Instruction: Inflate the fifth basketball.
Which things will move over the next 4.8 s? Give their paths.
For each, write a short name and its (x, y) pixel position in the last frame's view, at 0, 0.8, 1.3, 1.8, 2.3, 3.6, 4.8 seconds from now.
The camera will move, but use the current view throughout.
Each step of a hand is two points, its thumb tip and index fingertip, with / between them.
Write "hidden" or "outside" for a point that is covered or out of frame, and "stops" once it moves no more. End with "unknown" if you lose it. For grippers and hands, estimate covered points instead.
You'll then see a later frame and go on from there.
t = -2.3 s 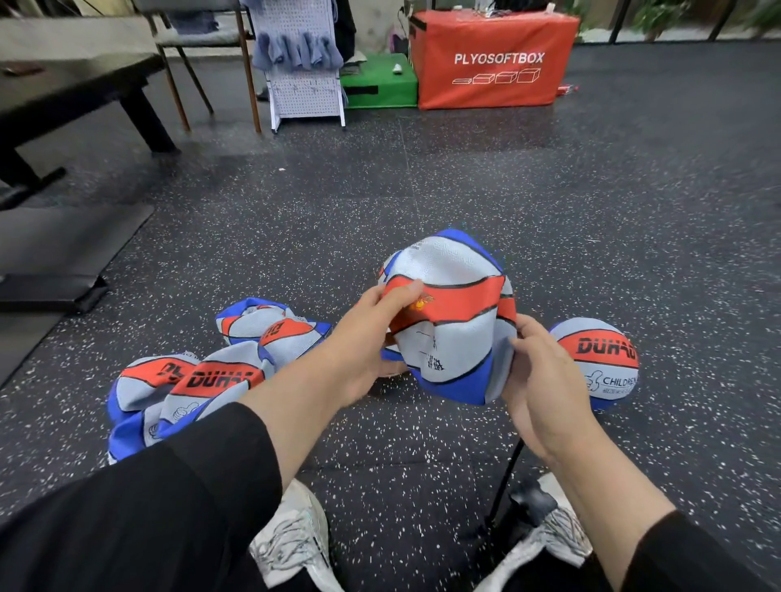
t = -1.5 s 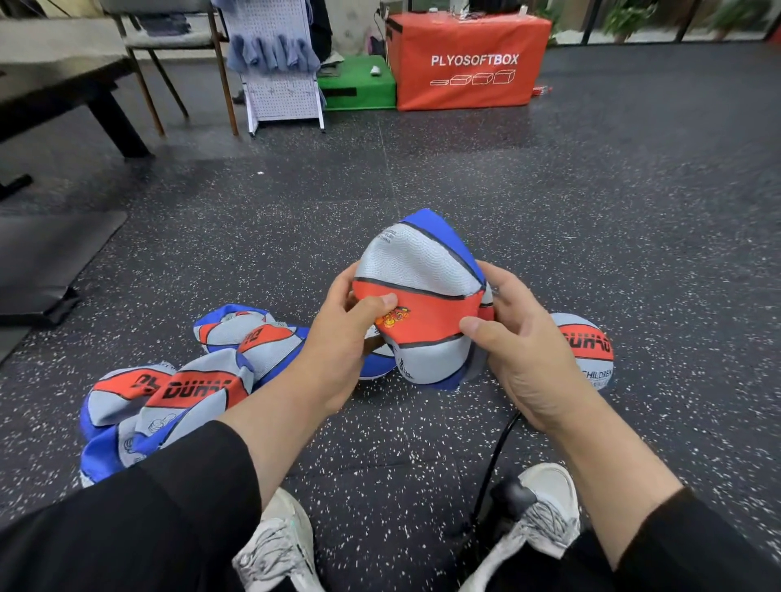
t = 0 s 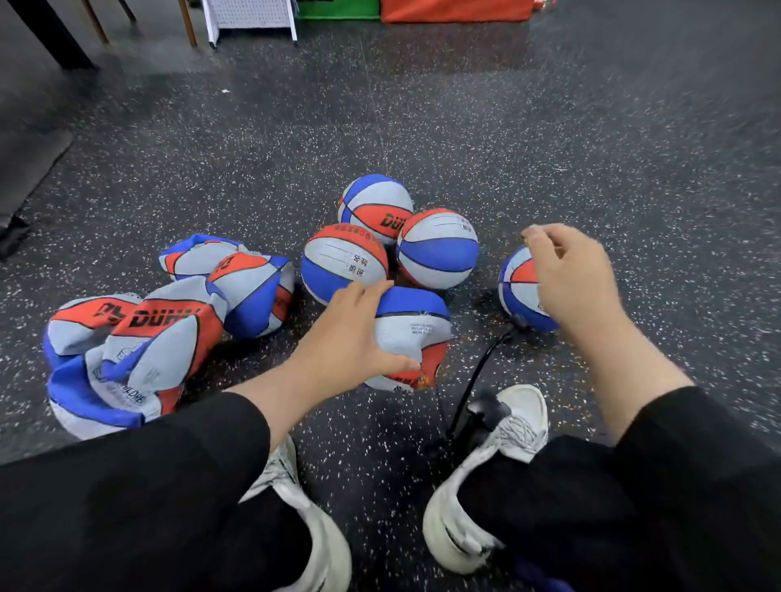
red, white and blue basketball: (400, 338) (409, 375) (409, 377) (407, 377) (406, 376) (420, 381) (407, 376)
black air pump with hose: (478, 417) (476, 423) (472, 427) (471, 427) (470, 427) (470, 436) (475, 425)
left hand: (419, 365)/(389, 279) (427, 399)/(393, 327) (428, 402)/(394, 329) (428, 401)/(393, 330) (428, 400)/(390, 330) (444, 397)/(412, 342) (431, 372)/(393, 362)
right hand: (533, 227)/(519, 241) (450, 320)/(448, 335) (434, 327)/(440, 344) (430, 328)/(438, 346) (431, 328)/(440, 347) (436, 355)/(442, 348) (428, 336)/(434, 346)

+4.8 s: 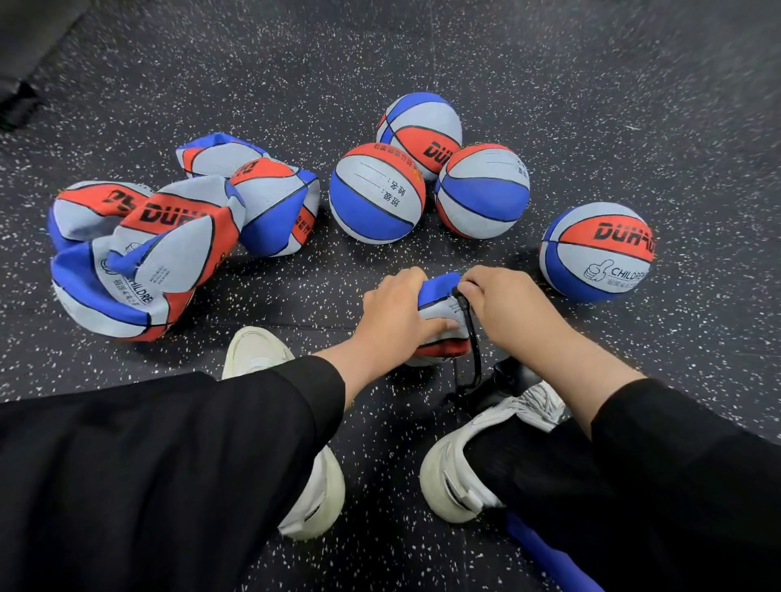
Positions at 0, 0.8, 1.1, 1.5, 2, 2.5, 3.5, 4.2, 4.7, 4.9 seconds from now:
red, white and blue basketball: (432, 319) (430, 308) (434, 314) (407, 326) stops
black air pump with hose: (498, 381) (507, 378) (490, 393) (504, 375) (480, 407) (504, 380) (481, 396) (489, 387) (504, 371) (504, 371)
left hand: (459, 319)/(420, 301) (440, 306)/(426, 272) (445, 308)/(421, 291) (425, 320)/(398, 295) (432, 324)/(405, 296) (433, 326)/(405, 294) (427, 325)/(402, 271) (436, 360)/(417, 263) stops
right hand: (464, 279)/(467, 292) (496, 262)/(506, 291) (471, 372)/(489, 359) (534, 270)/(531, 277) (496, 356)/(487, 349) (544, 284)/(543, 295) (515, 339)/(510, 348) (518, 307)/(513, 310) (539, 283)/(516, 278) (538, 270)/(528, 285)

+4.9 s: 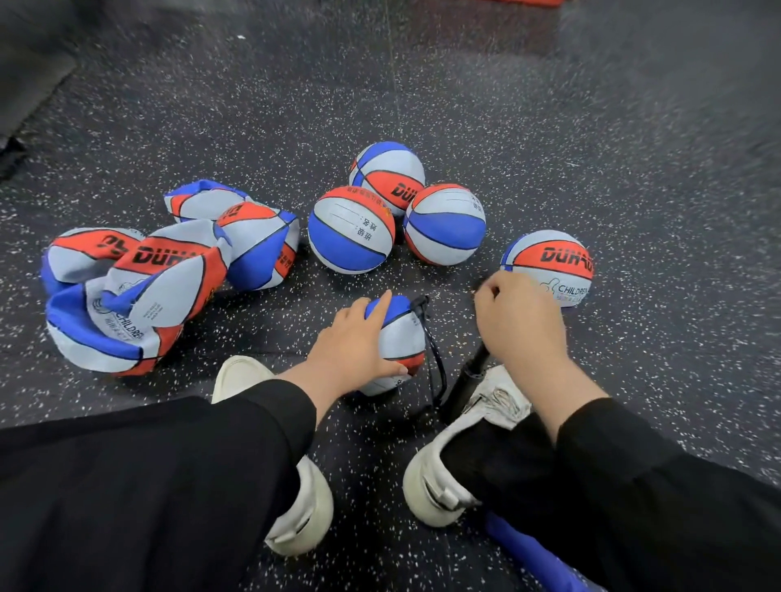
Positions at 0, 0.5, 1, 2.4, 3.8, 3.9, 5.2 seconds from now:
black air pump with hose: (467, 377) (456, 402) (448, 405) (467, 376) (448, 407) (451, 405) (463, 380)
left hand: (409, 370)/(384, 289) (406, 369)/(380, 292) (404, 364)/(379, 291) (409, 362)/(379, 291) (408, 361)/(379, 291) (405, 363)/(378, 293) (401, 350)/(362, 292)
right hand: (489, 289)/(483, 302) (475, 346)/(463, 345) (460, 345)/(466, 347) (489, 299)/(473, 303) (464, 356)/(459, 358) (468, 353)/(456, 349) (469, 297)/(488, 326)

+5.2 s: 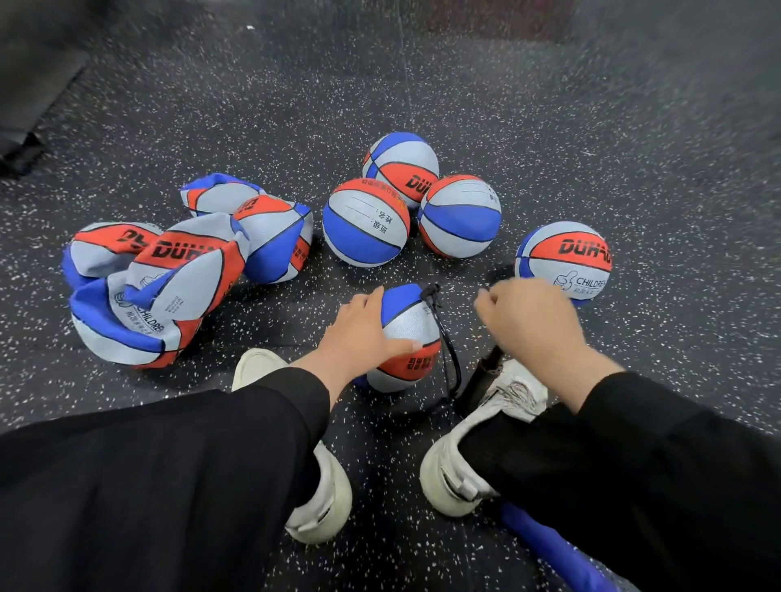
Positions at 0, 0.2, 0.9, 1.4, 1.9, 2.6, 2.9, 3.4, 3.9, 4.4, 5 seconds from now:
black air pump with hose: (483, 373) (483, 374) (484, 372) (460, 401) (487, 369) (484, 367) (478, 382) (483, 377) (465, 399) (486, 369) (482, 377)
right hand: (489, 290)/(509, 319) (471, 277)/(503, 309) (480, 280)/(512, 315) (452, 348)/(467, 370) (487, 258)/(514, 288) (479, 273)/(502, 307) (481, 292)/(495, 322) (485, 291)/(499, 313) (473, 333)/(484, 356) (491, 259)/(509, 285) (482, 296)/(502, 326)

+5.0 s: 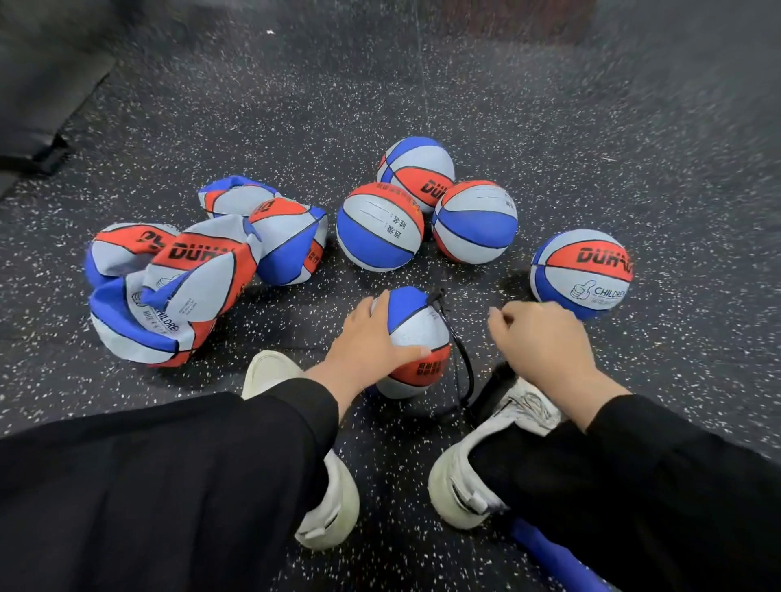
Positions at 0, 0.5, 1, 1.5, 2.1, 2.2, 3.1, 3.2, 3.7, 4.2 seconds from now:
black air pump with hose: (494, 388) (478, 411) (500, 382) (476, 411) (486, 392) (478, 407) (494, 387) (482, 406) (497, 380) (474, 416)
left hand: (427, 349)/(383, 288) (425, 347)/(384, 289) (417, 362)/(386, 295) (418, 375)/(387, 292) (408, 340)/(375, 292) (408, 341)/(377, 295) (418, 354)/(387, 291) (419, 355)/(386, 292) (416, 370)/(381, 291) (407, 343)/(364, 295)
right hand: (496, 306)/(516, 337) (483, 346)/(493, 367) (511, 271)/(535, 302) (483, 354)/(492, 375) (467, 293)/(492, 331) (464, 326)/(482, 353) (492, 290)/(515, 324) (477, 330)/(494, 358) (486, 275)/(523, 316) (458, 349)/(479, 376)

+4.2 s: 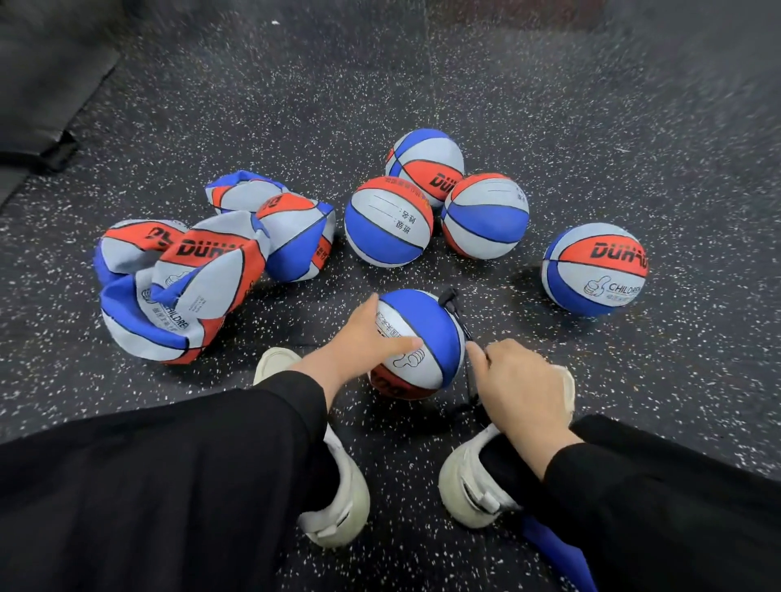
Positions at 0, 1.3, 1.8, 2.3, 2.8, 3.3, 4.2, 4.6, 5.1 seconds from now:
red, white and blue basketball: (414, 344) (415, 344) (415, 345) (416, 344) (428, 357) (424, 348) stops
black air pump with hose: (486, 414) (518, 381) (493, 404) (501, 396) (496, 397) (491, 409) (490, 409) (509, 382) (482, 411)
left hand: (418, 340)/(373, 291) (424, 342)/(385, 290) (419, 333)/(386, 291) (404, 307)/(393, 298) (424, 345)/(392, 305) (414, 324)/(406, 292) (425, 349)/(394, 291) stops
right hand: (470, 346)/(491, 373) (529, 272)/(548, 300) (497, 343)/(505, 359) (495, 306)/(522, 335) (498, 325)/(514, 344) (500, 340)/(509, 360) (506, 365)/(503, 371) (530, 276)/(523, 266) (499, 366)/(496, 372)

